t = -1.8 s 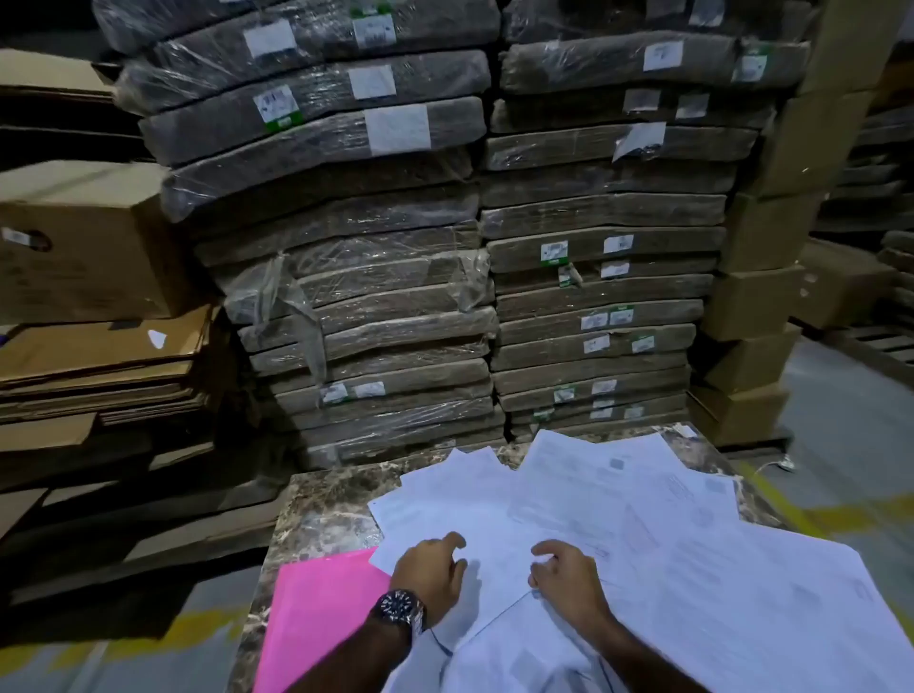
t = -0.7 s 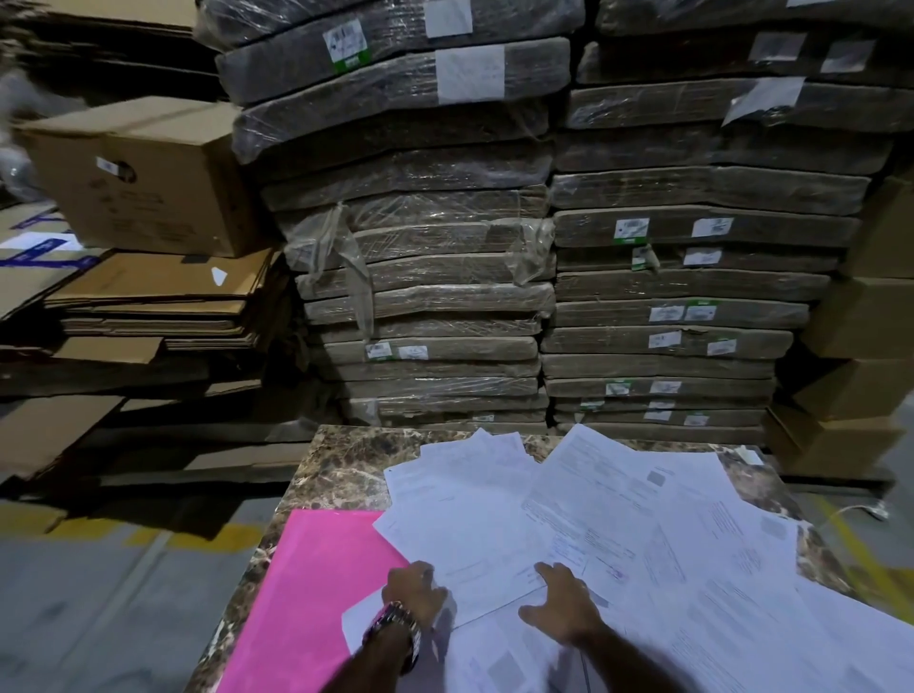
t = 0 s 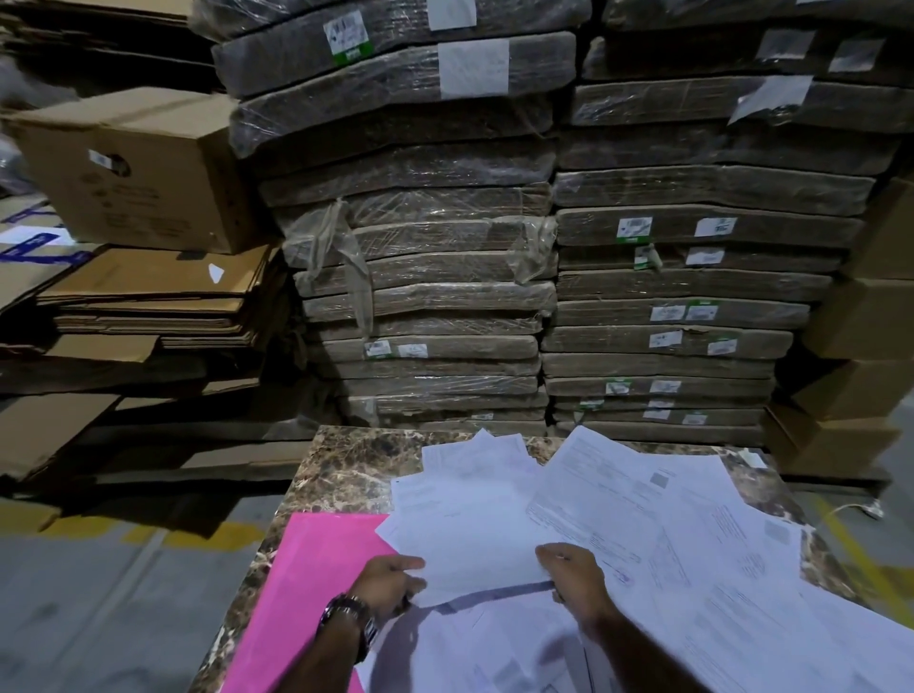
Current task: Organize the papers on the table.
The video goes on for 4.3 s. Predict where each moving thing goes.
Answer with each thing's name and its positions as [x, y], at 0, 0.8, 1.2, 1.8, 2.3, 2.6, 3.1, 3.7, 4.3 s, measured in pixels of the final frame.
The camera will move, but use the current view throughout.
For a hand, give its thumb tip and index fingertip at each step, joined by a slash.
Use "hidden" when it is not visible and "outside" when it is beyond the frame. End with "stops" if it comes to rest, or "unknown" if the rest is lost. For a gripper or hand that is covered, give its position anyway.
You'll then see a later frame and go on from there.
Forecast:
white letter with blue signature stamp: [471, 540] [515, 588] [543, 611] [522, 624] outside outside outside outside outside
left hand: [415, 594]/[422, 576] [451, 616]/[449, 599] [472, 606]/[462, 599] [474, 605]/[467, 596] [471, 608]/[464, 607] [477, 631]/[472, 608] [439, 652]/[434, 628] [383, 664]/[384, 632] [382, 675]/[372, 622]
right hand: [538, 557]/[539, 570] [565, 615]/[558, 588] [573, 617]/[565, 591] [566, 604]/[561, 603] [560, 609]/[561, 616] [575, 636]/[571, 629] [541, 665]/[536, 642] [480, 679]/[473, 653] [494, 661]/[505, 625]

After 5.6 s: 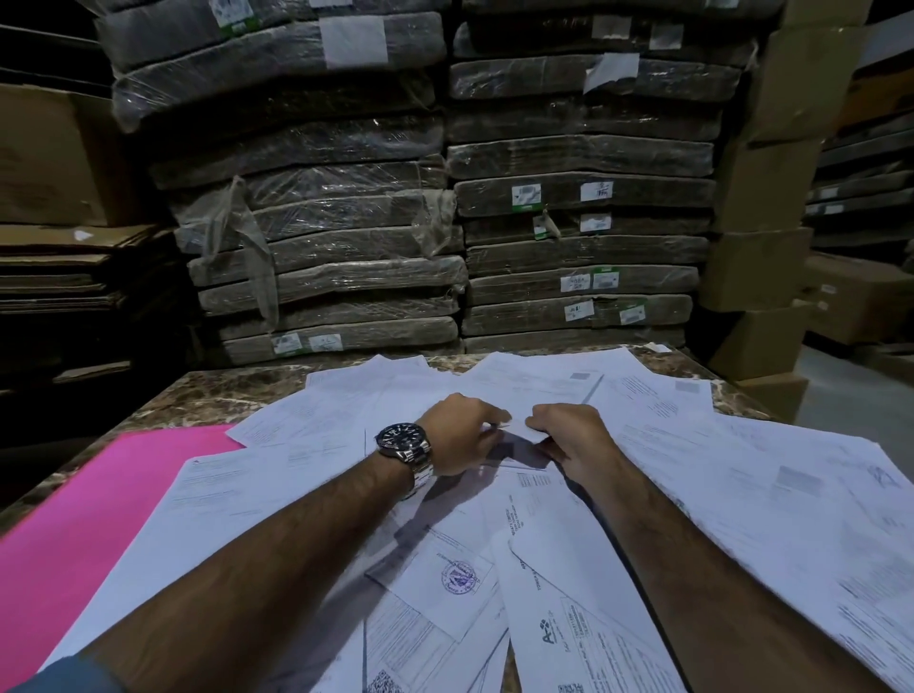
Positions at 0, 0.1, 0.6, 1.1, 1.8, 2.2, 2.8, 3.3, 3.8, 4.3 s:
white invoice with table and purple stamps: [528, 393] [522, 393] [476, 398] [371, 451] [265, 544] [270, 549] [234, 538] stops
white sheet with text paragraphs: [593, 529] [593, 529] [593, 529] [593, 529] [593, 529] [593, 529] [593, 529] [611, 536] [622, 535] [638, 549]
left hand: [497, 425]/[505, 409] [473, 414]/[472, 389] [384, 390]/[394, 386] [292, 467]/[299, 450] [165, 575]/[163, 527] [187, 571]/[172, 528] [472, 469]/[462, 441] [545, 470]/[529, 450] [570, 482]/[548, 480] [598, 496]/[588, 480]
right hand: [527, 424]/[526, 426] [531, 424]/[531, 411] [519, 422]/[509, 391] [419, 460]/[411, 438] [310, 573]/[331, 515] [322, 567]/[350, 510] [565, 429]/[557, 440] [595, 425]/[581, 434] [591, 447]/[582, 440] [603, 430]/[580, 428]

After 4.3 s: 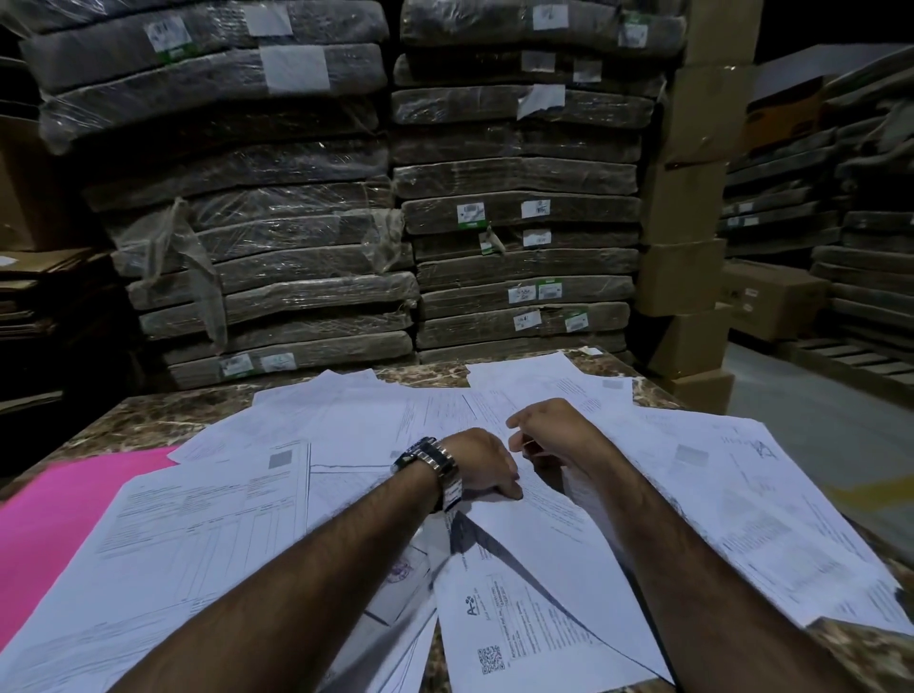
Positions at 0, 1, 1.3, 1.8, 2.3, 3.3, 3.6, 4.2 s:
white sheet with text paragraphs: [557, 529] [347, 494] [204, 542] [171, 597] [194, 586] [185, 554] stops
white form with dark logo: hidden hidden [542, 518] [542, 518] [542, 518] [638, 525] stops
left hand: [523, 485]/[516, 472] [287, 485]/[295, 453] [135, 556]/[143, 521] [72, 638]/[70, 591] [114, 592]/[93, 551] [580, 487]/[518, 454] [583, 497]/[524, 451] [565, 486]/[516, 440]
right hand: [528, 426]/[510, 426] [439, 461]/[433, 438] [310, 496]/[311, 466] [256, 561]/[284, 502] [291, 515]/[322, 478] [626, 488]/[650, 463] [629, 494]/[677, 466] [644, 482]/[685, 456]

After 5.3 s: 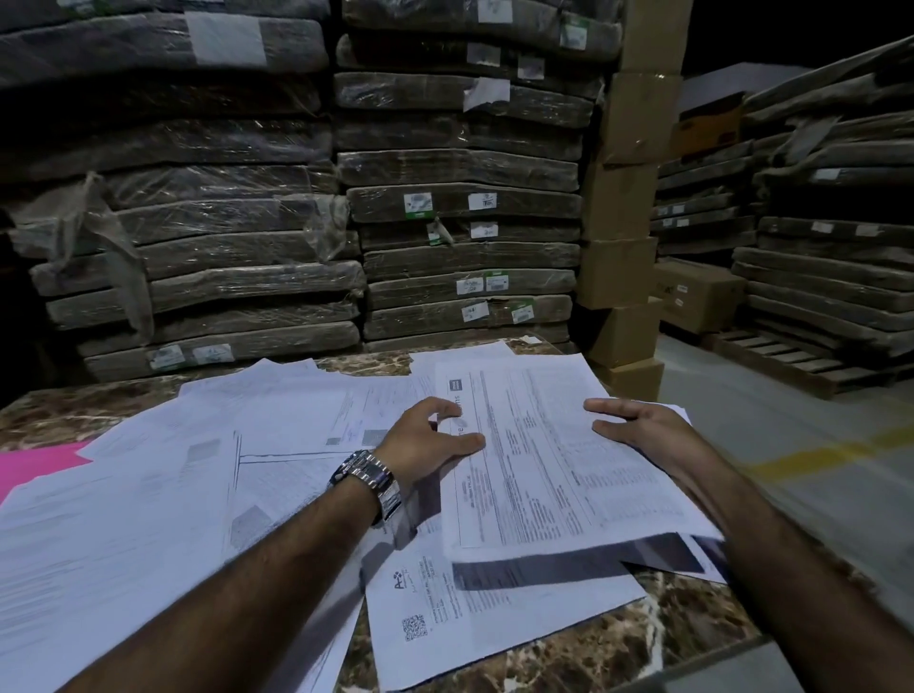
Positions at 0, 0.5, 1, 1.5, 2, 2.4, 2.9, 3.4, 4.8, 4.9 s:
white form with dark logo: [550, 457] [339, 497] [30, 598] [49, 605] [24, 573] stops
white half-printed invoice with QR code: [321, 420] [321, 420] [321, 420] [321, 420] [321, 420] [323, 414] [318, 395] [265, 371] [163, 441] [177, 453]
left hand: [484, 434]/[464, 407] [295, 471]/[296, 445] [7, 569]/[4, 523] [15, 577]/outside [286, 459]/[279, 438] [306, 457]/[281, 428] [276, 433]/[255, 437] [277, 379]/[272, 395] [44, 500]/[62, 473] [63, 484]/[65, 482]
right hand: [594, 424]/[583, 408] [416, 438]/[410, 424] [170, 499]/[195, 467] [170, 519]/[220, 477] [355, 457]/[382, 430] [370, 443]/[380, 427] [388, 415]/[383, 393] [325, 409]/[319, 389] [246, 432]/[250, 468] [225, 432]/[241, 462]

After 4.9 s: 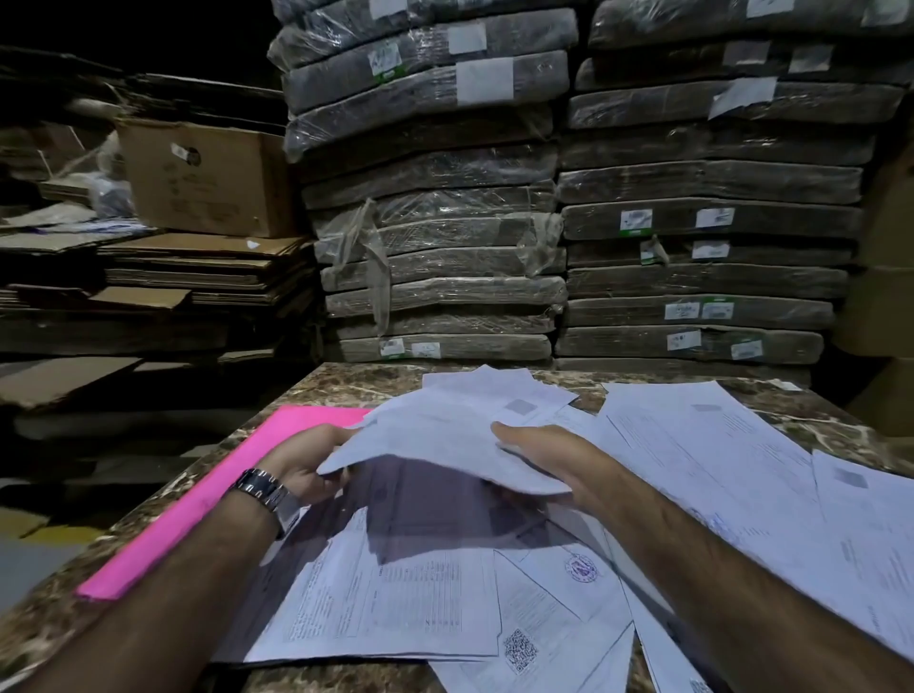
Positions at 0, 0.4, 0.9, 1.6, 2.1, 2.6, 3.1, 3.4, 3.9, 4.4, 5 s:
white half-printed invoice with QR code: [443, 436] [408, 490] [388, 535] [385, 528] [418, 490] [424, 514] [426, 514] [423, 518] [416, 517] [422, 513] [428, 522]
left hand: [373, 441]/[376, 441] [367, 480]/[358, 482] [341, 513]/[310, 496] [333, 518]/[300, 518] [355, 474]/[334, 462] [348, 484]/[349, 491] [346, 512]/[375, 500] [355, 502]/[372, 496] [344, 497]/[358, 490] [355, 496]/[362, 493] [355, 493]/[360, 495]
right hand: [490, 427]/[494, 456] [478, 494]/[495, 474] [466, 533]/[489, 502] [444, 505]/[459, 498] [480, 476]/[475, 463] [490, 479]/[481, 480] [493, 481]/[486, 485] [484, 485]/[484, 489] [477, 492]/[490, 495] [498, 486]/[527, 506] [500, 493]/[534, 504]

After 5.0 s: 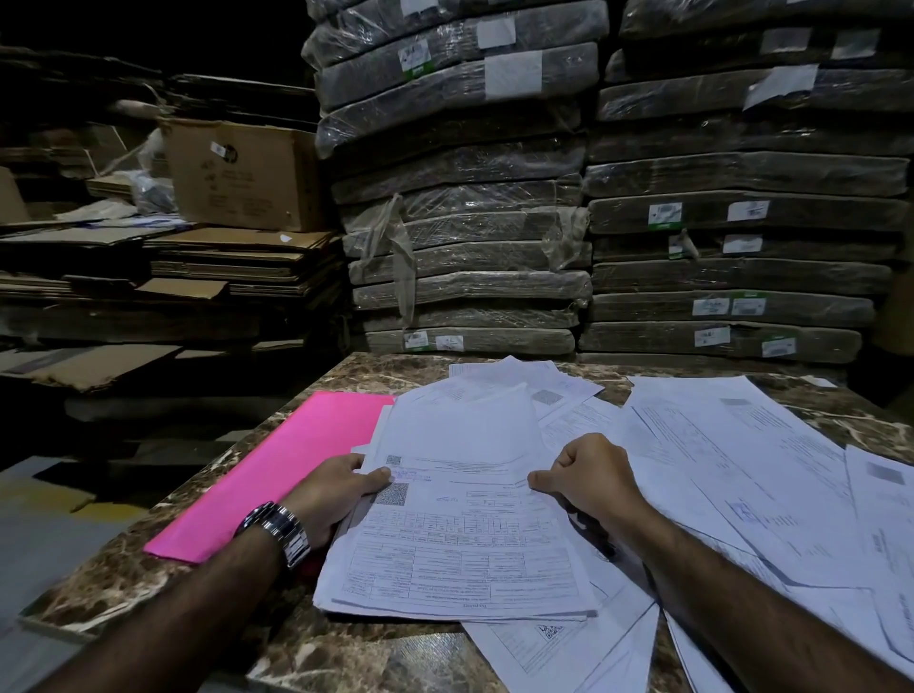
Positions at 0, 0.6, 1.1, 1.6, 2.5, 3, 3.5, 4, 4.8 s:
white half-printed invoice with QR code: [460, 500] [506, 487] [493, 483] [426, 491] [454, 500] [451, 482] [479, 439] [514, 383] [461, 488]
left hand: [389, 472]/[394, 474] [399, 460]/[357, 411] [460, 382]/[454, 380] [350, 462]/[329, 486] [373, 534]/[357, 518] [388, 512]/[357, 494] [413, 418]/[384, 365] [443, 378]/[459, 361] [417, 476]/[423, 464]
right hand: [527, 477]/[562, 488] [589, 442]/[577, 453] [526, 381]/[516, 376] [528, 447]/[539, 455] [506, 455]/[537, 463] [516, 474]/[512, 459] [543, 431]/[546, 395] [574, 376]/[634, 288] [516, 487]/[514, 463]

